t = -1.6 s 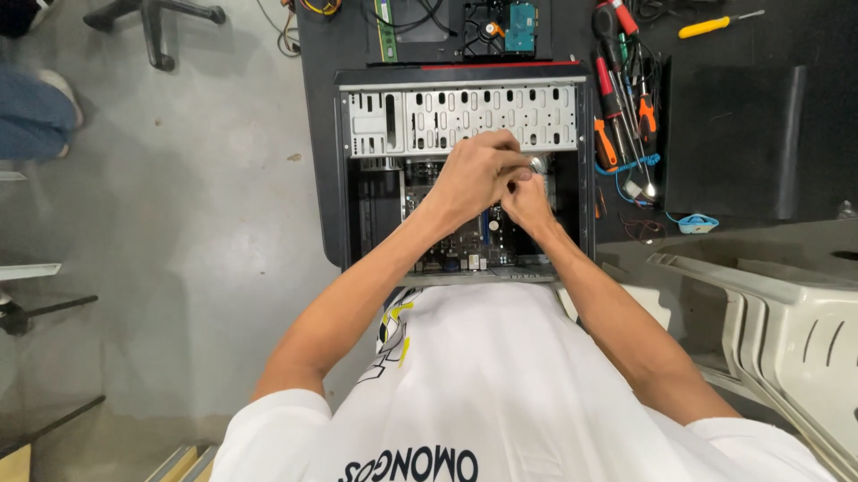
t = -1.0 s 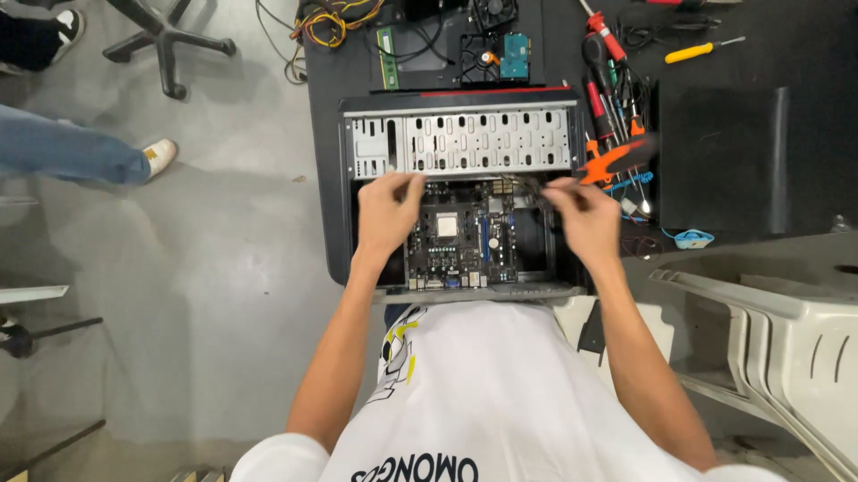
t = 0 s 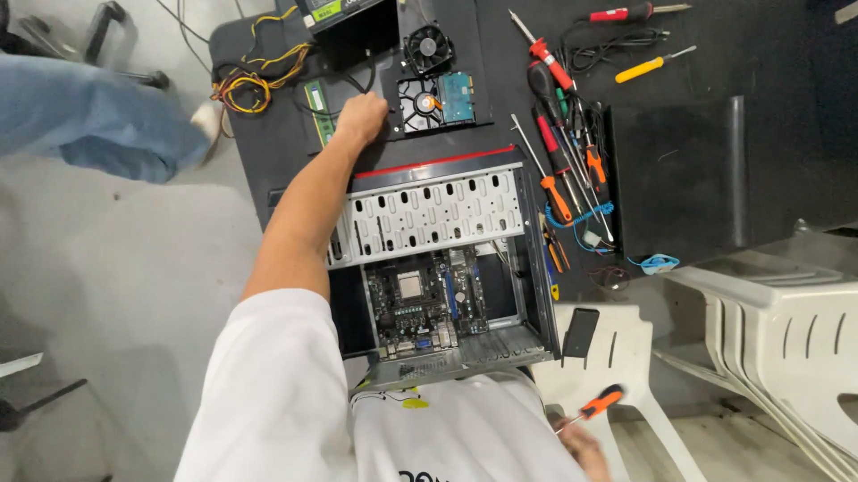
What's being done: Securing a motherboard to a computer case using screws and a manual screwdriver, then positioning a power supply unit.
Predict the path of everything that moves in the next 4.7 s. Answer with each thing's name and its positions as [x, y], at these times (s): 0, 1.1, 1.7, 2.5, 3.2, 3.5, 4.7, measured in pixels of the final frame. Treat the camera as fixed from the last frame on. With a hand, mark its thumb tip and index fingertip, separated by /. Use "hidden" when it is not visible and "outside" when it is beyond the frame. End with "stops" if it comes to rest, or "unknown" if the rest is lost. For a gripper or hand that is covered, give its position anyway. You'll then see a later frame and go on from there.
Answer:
large orange and black screwdriver: [587, 411] [556, 382] [568, 399] [584, 371] [585, 336] [578, 330] [474, 299]
small screw: hidden [395, 313] [410, 317] [450, 315] [479, 307] [478, 312] hidden
left hand: [373, 113]/[376, 116] [383, 322]/[390, 304] [398, 327]/[407, 309] [438, 324]/[445, 306] [472, 309]/[476, 299] [470, 314]/[475, 303] [469, 333]/[465, 301]
right hand: [565, 442]/[565, 444] [461, 363]/[453, 361] [470, 374]/[471, 374] [488, 351]/[505, 358] [517, 328]/[512, 330] [511, 325]/[507, 327] [464, 316]/[470, 329]

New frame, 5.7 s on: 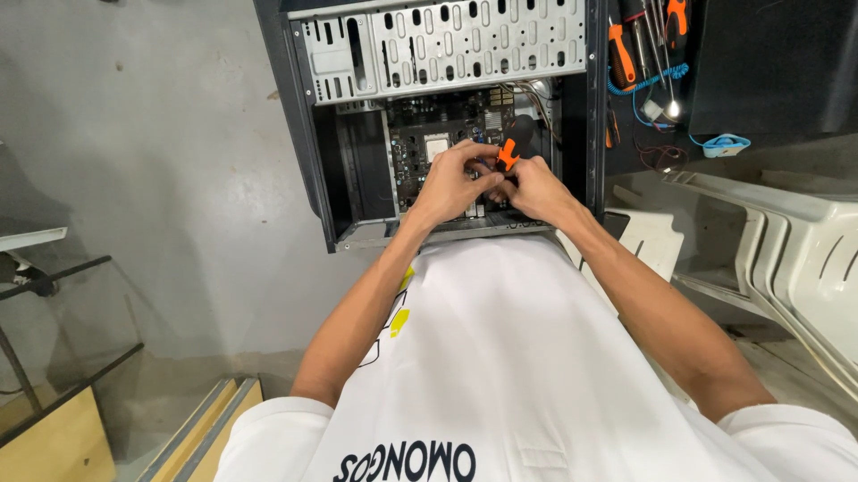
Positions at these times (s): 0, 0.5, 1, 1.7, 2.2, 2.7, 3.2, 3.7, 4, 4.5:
large orange and black screwdriver: [508, 154] [508, 158] [504, 165] [505, 186] [502, 195] [506, 212] stops
left hand: [500, 178]/[502, 150] [500, 180]/[500, 152] [507, 189]/[496, 156] [503, 203]/[518, 173] [503, 214]/[514, 181] [503, 227]/[518, 197] [494, 238]/[519, 200] [504, 236]/[525, 210] [498, 237]/[520, 202] [500, 228]/[519, 216]
right hand: [496, 179]/[502, 191] [497, 179]/[509, 194] [502, 185]/[513, 201] [529, 193]/[510, 158] [491, 218]/[527, 190] [505, 227]/[526, 209] [494, 239]/[523, 217] [491, 259]/[524, 215] [496, 242]/[526, 214] [505, 241]/[500, 211]

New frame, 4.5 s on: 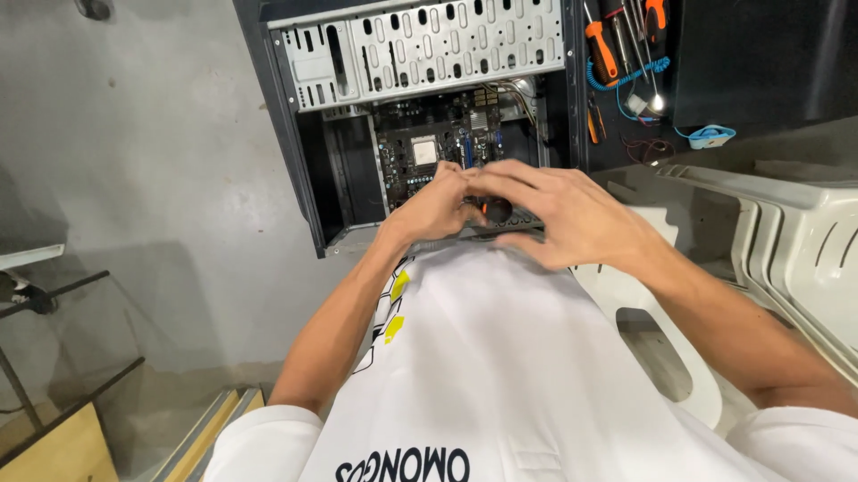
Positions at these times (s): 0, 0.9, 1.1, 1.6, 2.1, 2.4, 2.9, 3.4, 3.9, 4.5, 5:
large orange and black screwdriver: [492, 210] [497, 215] [495, 213] [499, 218] [503, 222] [505, 224] [501, 218] [490, 218] stops
left hand: [489, 224]/[507, 211] [492, 229]/[498, 220] [520, 242]/[510, 218] [522, 234]/[505, 223] [509, 225]/[507, 219] [522, 234]/[511, 218] [518, 231]/[519, 210] [509, 230]/[503, 211] [509, 243]/[501, 212] [511, 223]/[499, 215] [515, 223]/[498, 215]
right hand: [492, 235]/[486, 205] [492, 230]/[493, 211] [483, 237]/[500, 211] [460, 217]/[445, 194] [454, 234]/[441, 133] [483, 225]/[453, 179] [506, 249]/[485, 220] [495, 240]/[490, 217] [423, 262]/[425, 216] [497, 250]/[472, 226] [497, 266]/[469, 200]

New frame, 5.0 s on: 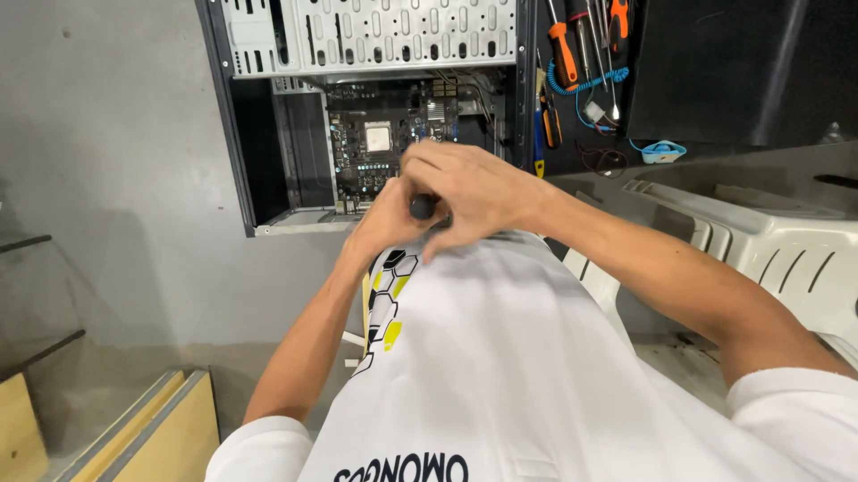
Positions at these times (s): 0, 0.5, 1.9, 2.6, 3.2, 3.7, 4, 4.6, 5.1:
large orange and black screwdriver: [422, 206] [412, 201] [444, 213] [427, 215] [409, 197] [415, 182] [416, 191] [432, 193] [430, 200]
left hand: [451, 215]/[436, 205] [435, 214]/[431, 202] [405, 237]/[416, 173] [419, 230]/[433, 211] [400, 235]/[421, 197] [396, 228]/[420, 186] [396, 228]/[422, 186] [387, 134]/[392, 101] [386, 107]/[380, 94]
right hand: [416, 255]/[392, 183] [407, 217]/[408, 191] [456, 235]/[449, 215] [420, 231]/[422, 198] [410, 209]/[404, 190] [414, 196]/[433, 179] [421, 211]/[415, 179] [446, 211]/[440, 193] [441, 216]/[440, 193]

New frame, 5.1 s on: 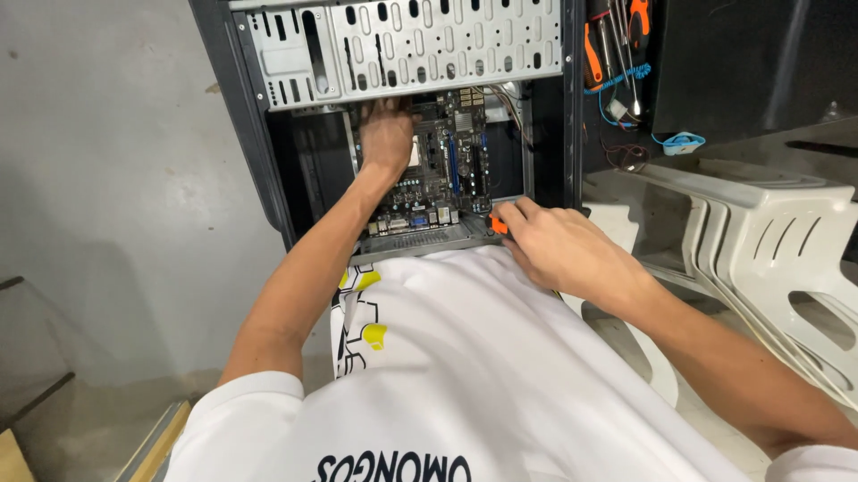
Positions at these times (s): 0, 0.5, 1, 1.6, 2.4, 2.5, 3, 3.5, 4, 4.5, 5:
large orange and black screwdriver: [499, 225] [491, 233] [479, 231] [498, 219] [678, 197] [709, 197] [723, 202] [727, 191] stops
left hand: [414, 122]/[407, 109] [415, 117]/[395, 122] [412, 116]/[397, 115] [417, 114]/[392, 115] [455, 193]/[457, 193] [456, 191]/[464, 190] [461, 193]/[470, 191] [457, 195]/[466, 189] [462, 200]/[472, 191] [451, 195]/[461, 199] [460, 194]/[468, 205]
right hand: [513, 242]/[506, 217] [482, 249]/[498, 212] [492, 248]/[476, 223] [483, 211]/[510, 215] [730, 184]/[719, 196] [773, 190]/[763, 205] [790, 202]/[783, 217] [797, 189]/[779, 203] [793, 188]/[784, 203] [794, 188]/[784, 204] [801, 191]/[788, 205]

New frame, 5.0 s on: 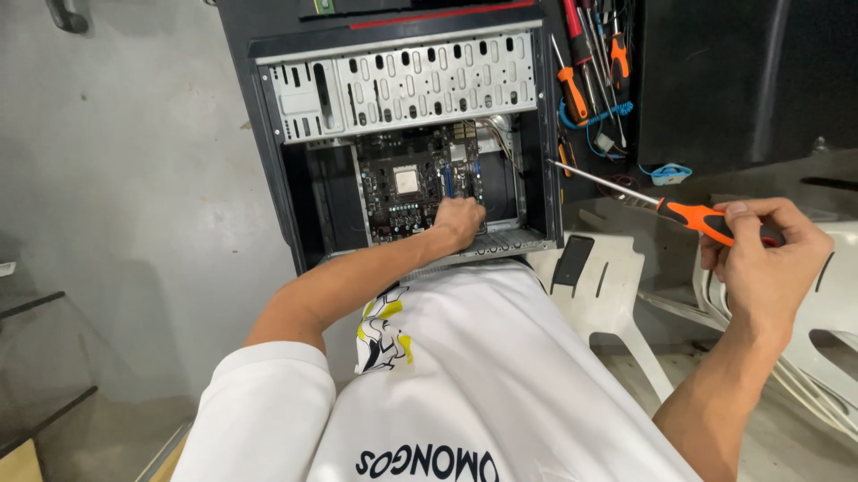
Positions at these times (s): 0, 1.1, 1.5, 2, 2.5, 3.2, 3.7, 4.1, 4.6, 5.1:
large orange and black screwdriver: [674, 212] [673, 199] [678, 200] [679, 202] [680, 199] [674, 191] [679, 195] [674, 196] stops
right hand: [737, 211]/[726, 223] [735, 198]/[717, 208] [740, 199]/[722, 210] [741, 201]/[722, 212] [740, 200]/[722, 210] [734, 192]/[717, 200] [740, 196]/[725, 204] [733, 200]/[717, 206] [737, 203]/[722, 210] [731, 196]/[717, 203]

